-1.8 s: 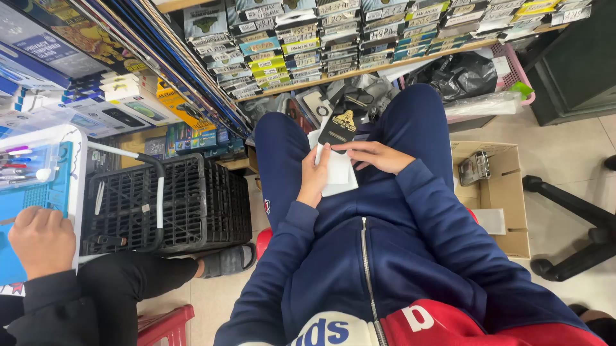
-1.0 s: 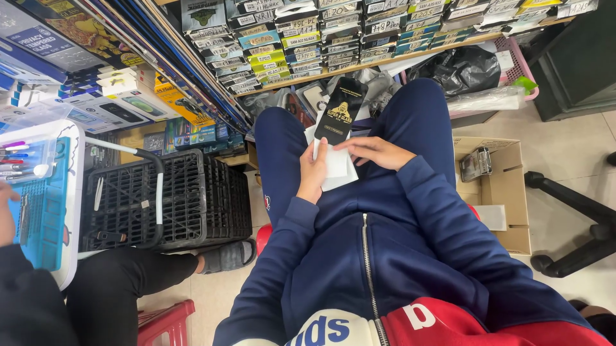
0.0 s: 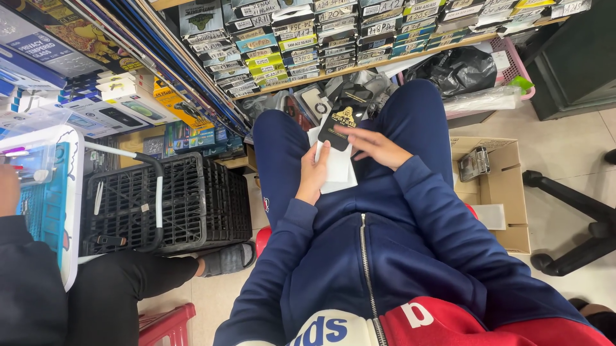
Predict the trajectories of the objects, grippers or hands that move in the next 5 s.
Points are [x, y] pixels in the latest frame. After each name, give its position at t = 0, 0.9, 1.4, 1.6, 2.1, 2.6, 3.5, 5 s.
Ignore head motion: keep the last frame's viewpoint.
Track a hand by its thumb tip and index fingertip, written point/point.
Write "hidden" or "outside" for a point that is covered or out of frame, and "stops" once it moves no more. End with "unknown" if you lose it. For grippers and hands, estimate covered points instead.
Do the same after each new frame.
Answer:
black screen protector with gold logo: [343, 119] [358, 125] [359, 123] [358, 123] [349, 121] [354, 125] [348, 121] [351, 121]
right hand: [347, 136]/[336, 127] [357, 124]/[353, 104] [339, 161]/[326, 142] [345, 144]/[334, 130] [345, 143]/[338, 118] [366, 114]/[368, 95] [365, 115]/[358, 103] [341, 151]/[330, 129]

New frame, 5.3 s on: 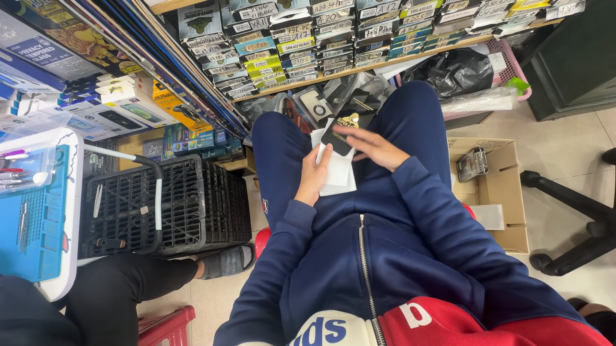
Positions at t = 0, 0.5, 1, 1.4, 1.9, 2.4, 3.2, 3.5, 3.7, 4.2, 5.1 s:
right hand: [346, 139]/[335, 129] [340, 150]/[329, 130] [364, 118]/[370, 92] [340, 152]/[329, 139] [360, 121]/[361, 99] [349, 134]/[338, 126] [344, 152]/[329, 152] [355, 126]/[343, 121] [367, 114]/[372, 94] [340, 148]/[328, 140] [346, 140]/[336, 130]

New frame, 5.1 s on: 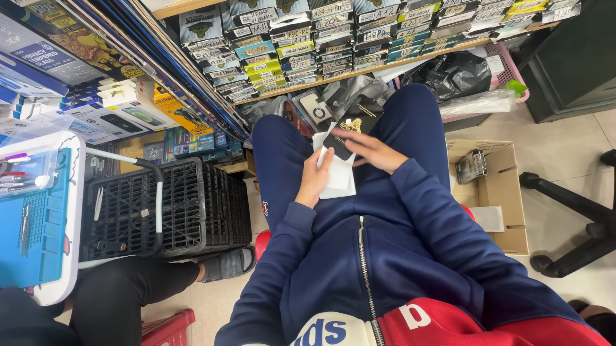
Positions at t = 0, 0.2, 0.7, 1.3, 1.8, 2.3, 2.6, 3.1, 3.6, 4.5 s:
black screen protector with gold logo: [353, 127] [357, 132] [355, 128] [345, 125] [349, 128] [341, 121] [340, 120] [344, 124] [337, 118] [344, 127]
right hand: [345, 142]/[334, 132] [364, 120]/[367, 98] [340, 150]/[327, 142] [342, 145]/[331, 128] [360, 119]/[356, 104] [340, 151]/[328, 140] [344, 150]/[334, 151] [366, 116]/[369, 97] [342, 153]/[332, 153] [338, 161]/[324, 146]

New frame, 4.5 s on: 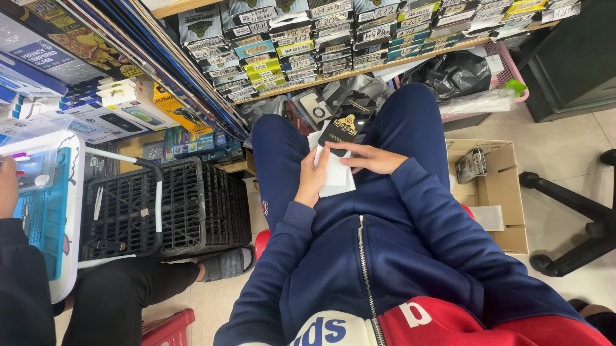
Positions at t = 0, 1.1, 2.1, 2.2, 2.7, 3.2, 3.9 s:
black screen protector with gold logo: [345, 127] [352, 130] [355, 125] [363, 119] [369, 101] [362, 110] [367, 102]
stack of white paper sleeves: [336, 185] [337, 188] [320, 142] stops
right hand: [338, 160]/[324, 146] [351, 127]/[351, 104] [362, 120]/[359, 126] [374, 112]/[369, 118] [377, 111]/[373, 109] [372, 111]/[365, 111] [377, 111]/[372, 106]

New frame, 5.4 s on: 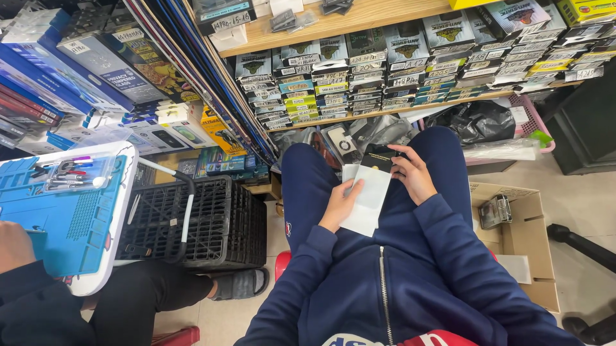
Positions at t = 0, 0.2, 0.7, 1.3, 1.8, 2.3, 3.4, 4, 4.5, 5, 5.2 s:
white paper sleeve: [366, 200] [365, 200] [365, 196] [363, 197] [363, 197] [370, 186] [534, 202] [495, 265] [500, 267] [508, 268] [512, 269]
stack of white paper sleeves: [349, 174] [348, 174] [352, 199] [346, 175] [346, 173] [351, 198] [355, 197] [358, 197] stops
left hand: [368, 181]/[370, 184] [367, 180]/[370, 183] [366, 179]/[367, 182] [362, 178]/[364, 182] [363, 176]/[366, 180] [364, 177]/[368, 181] [354, 183]/[365, 182] [355, 181]/[367, 181] [357, 181]/[369, 181] [356, 188]/[364, 174] [361, 183]/[361, 170]
right hand: [393, 159]/[390, 147] [393, 160]/[388, 151] [390, 162]/[383, 158] [384, 168]/[377, 166] [378, 173]/[374, 163] [385, 162]/[383, 155] [570, 195]/[572, 198] [509, 274]/[511, 274] [518, 281]/[523, 276] [443, 146]/[438, 140] [386, 154]/[384, 154]

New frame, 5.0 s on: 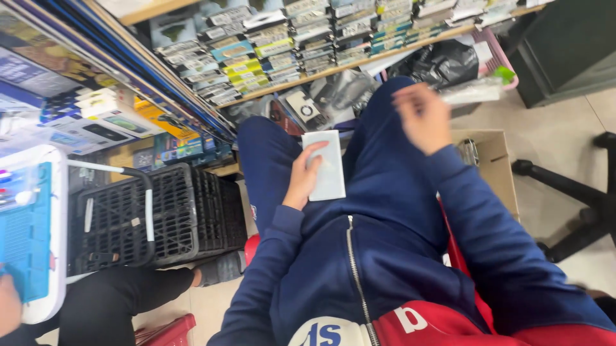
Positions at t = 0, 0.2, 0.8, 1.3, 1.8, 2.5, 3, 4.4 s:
left hand: [320, 158]/[326, 142] [324, 153]/[322, 138] [327, 149]/[327, 147] [333, 151]/[332, 150] [336, 155]/[337, 156] [332, 154]/[333, 155] [330, 153]/[331, 154] [322, 146]/[325, 144]
right hand: [404, 100]/[397, 95] [347, 117]/[345, 116] [348, 122]/[342, 121] [336, 133]/[335, 137] [347, 120]/[346, 127] [342, 119]/[342, 125] [347, 116]/[347, 125] [329, 132]/[321, 119]

